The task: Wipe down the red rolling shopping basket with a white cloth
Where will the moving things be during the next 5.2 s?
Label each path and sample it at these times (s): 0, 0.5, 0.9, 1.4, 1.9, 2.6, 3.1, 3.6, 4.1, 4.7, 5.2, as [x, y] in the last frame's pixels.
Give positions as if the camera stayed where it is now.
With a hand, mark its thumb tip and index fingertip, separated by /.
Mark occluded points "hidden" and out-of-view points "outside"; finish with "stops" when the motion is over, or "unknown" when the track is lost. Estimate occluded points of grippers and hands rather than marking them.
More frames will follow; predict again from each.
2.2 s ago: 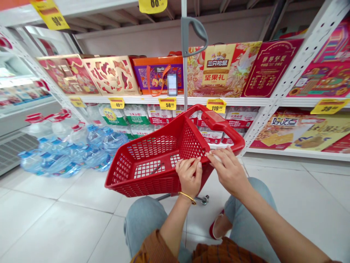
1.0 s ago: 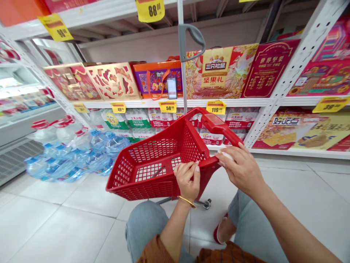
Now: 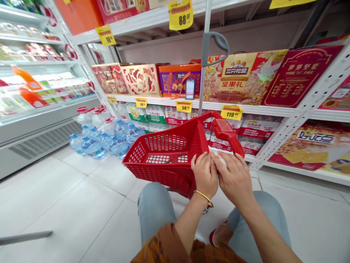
white cloth: [220, 159] [231, 158] [235, 157] [226, 161] [230, 162] [237, 160] [217, 164] [225, 163] [233, 156] [229, 167] [223, 171]
left hand: [211, 161]/[215, 155] [217, 163]/[220, 159] [217, 162]/[220, 157] [215, 164]/[218, 159] [214, 163]/[217, 158] [214, 163]/[216, 158] [210, 163]/[215, 160] [211, 163]/[213, 159] [205, 164]/[208, 160] [195, 165]/[200, 163] [191, 163]/[196, 163]
right hand: [218, 166]/[212, 156] [228, 165]/[221, 156] [228, 163]/[224, 154] [226, 167]/[217, 158] [226, 168]/[219, 158] [234, 165]/[226, 155] [219, 170]/[210, 162] [226, 169]/[216, 162] [231, 163]/[224, 156] [226, 166]/[220, 158] [216, 173]/[219, 159]

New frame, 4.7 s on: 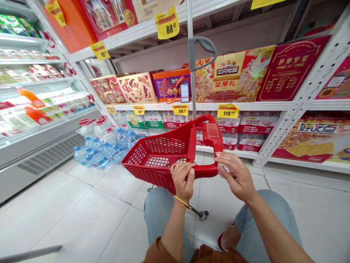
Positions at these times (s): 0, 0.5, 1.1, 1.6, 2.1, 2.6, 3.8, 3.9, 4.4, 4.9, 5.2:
red rolling shopping basket: [171, 156] [170, 156] [169, 156] [169, 154] [169, 156] [167, 157] [172, 156] [174, 156] [181, 151] [182, 147] [184, 146]
white cloth: [225, 169] [218, 173] [216, 174] [216, 159] [218, 150] [211, 166] [205, 164] [204, 165] [192, 174] [180, 173] [180, 165]
left hand: [192, 169]/[197, 166] [187, 168]/[192, 166] [204, 172]/[210, 170] [201, 171]/[208, 168] [202, 172]/[207, 168] [201, 174]/[207, 171] [183, 180]/[191, 180] [180, 180]/[190, 181] [162, 176]/[174, 182] [168, 171]/[174, 165] [181, 169]/[180, 156]
right hand: [221, 168]/[215, 161] [212, 176]/[213, 162] [210, 174]/[207, 169] [211, 159]/[209, 155] [215, 150]/[212, 146] [205, 165]/[202, 164] [201, 164]/[198, 161] [200, 166]/[196, 162] [189, 174]/[185, 168] [180, 175]/[175, 165] [184, 171]/[177, 161]

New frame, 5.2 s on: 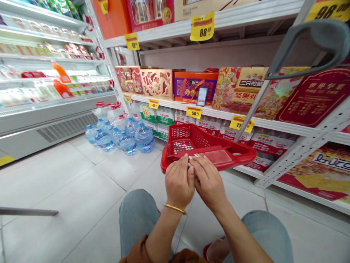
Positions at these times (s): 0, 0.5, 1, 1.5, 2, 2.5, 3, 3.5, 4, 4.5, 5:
white cloth: [191, 164] [200, 166] [210, 163] [223, 160] [200, 165] [207, 162] [220, 160] [199, 168] [206, 164] [222, 160] [216, 161]
left hand: [191, 169]/[192, 156] [194, 170]/[196, 163] [196, 169]/[196, 163] [197, 170]/[196, 162] [194, 171]/[197, 165] [194, 171]/[196, 165] [194, 171]/[196, 166] [190, 173]/[192, 167] [189, 172]/[191, 166] [184, 169]/[187, 164] [173, 162]/[178, 158]
right hand: [193, 171]/[189, 160] [197, 167]/[196, 160] [207, 163]/[204, 156] [219, 160]/[217, 153] [198, 165]/[194, 158] [204, 161]/[200, 156] [215, 159]/[214, 154] [195, 165]/[192, 160] [203, 162]/[200, 158] [217, 159]/[215, 154] [211, 158]/[210, 153]

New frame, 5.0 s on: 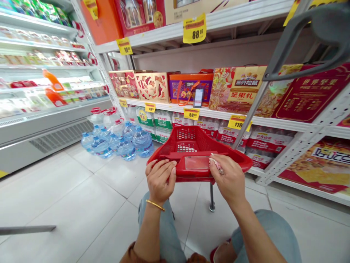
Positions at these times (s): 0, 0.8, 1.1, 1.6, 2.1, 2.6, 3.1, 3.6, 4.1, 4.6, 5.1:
white cloth: [217, 165] [212, 170] [218, 174] [228, 172] [215, 174] [217, 173] [228, 173] [226, 173] [224, 176] [236, 170] [240, 167]
left hand: [173, 169]/[178, 164] [206, 173]/[207, 160] [206, 171]/[208, 161] [206, 170]/[208, 160] [205, 169]/[208, 159] [201, 169]/[206, 160] [202, 168]/[205, 160] [208, 168]/[211, 159] [214, 172]/[217, 168] stops
right hand: [211, 163]/[211, 157] [211, 173]/[209, 165] [217, 173]/[213, 167] [225, 171]/[223, 165] [214, 172]/[210, 164] [216, 170]/[213, 166] [225, 171]/[223, 165] [223, 171]/[221, 164] [220, 174]/[219, 168] [231, 167]/[227, 163] [234, 164]/[231, 161]

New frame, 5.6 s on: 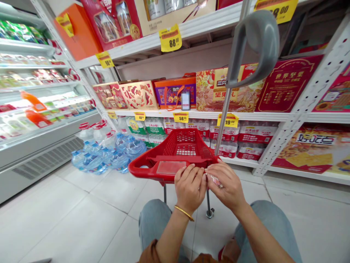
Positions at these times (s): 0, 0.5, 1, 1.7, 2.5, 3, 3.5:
white cloth: [214, 180] [223, 168] [217, 162] [209, 173] [199, 185] [196, 176] [197, 175]
left hand: [204, 176]/[206, 170] [203, 175]/[206, 169] [192, 177]/[197, 172] [177, 179]/[182, 175] [193, 183]/[194, 177] [190, 181]/[193, 180] [185, 180]/[188, 180]
right hand: [209, 178]/[205, 173] [216, 165]/[214, 166] [215, 162]/[211, 162] [205, 171]/[201, 170] [197, 188]/[192, 182] [198, 183]/[193, 177] [198, 184]/[194, 177]

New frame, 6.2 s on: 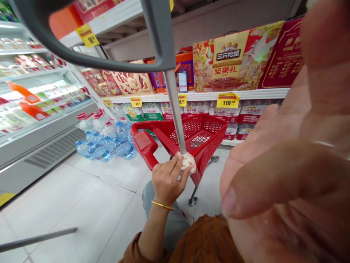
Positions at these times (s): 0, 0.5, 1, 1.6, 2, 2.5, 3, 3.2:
red rolling shopping basket: hidden hidden [188, 142] [190, 140] [194, 139] stops
white cloth: hidden hidden [188, 163] [182, 164] [194, 158] [187, 162] [191, 168] [194, 168]

